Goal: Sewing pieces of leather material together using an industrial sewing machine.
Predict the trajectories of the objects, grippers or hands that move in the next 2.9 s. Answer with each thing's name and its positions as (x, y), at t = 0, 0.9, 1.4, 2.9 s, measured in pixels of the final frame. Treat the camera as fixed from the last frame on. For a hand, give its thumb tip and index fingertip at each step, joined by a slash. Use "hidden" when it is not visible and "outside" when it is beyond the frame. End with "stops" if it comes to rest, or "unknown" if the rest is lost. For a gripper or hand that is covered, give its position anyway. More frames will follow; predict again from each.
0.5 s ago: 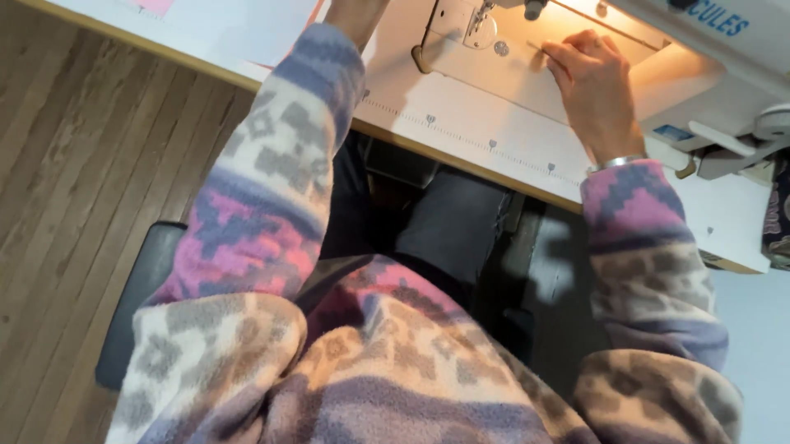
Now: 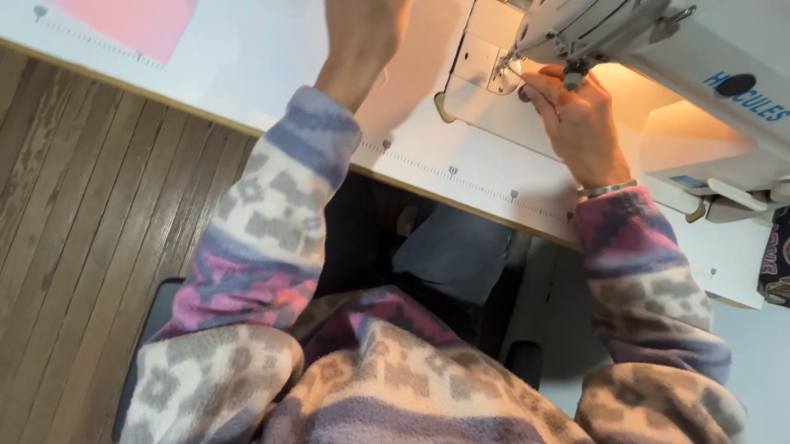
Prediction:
white sewing thread: hidden (485, 88) (458, 72) (414, 138)
thin pale stick tool: (518, 74) (476, 118) hidden (624, 207)
left hand: outside/(392, 8) (488, 83)/(475, 69) (432, 83)/(419, 88) (349, 186)/(364, 168)
right hand: (530, 92)/(529, 80) (489, 134)/(487, 115) (554, 134)/(557, 114) (607, 254)/(616, 252)

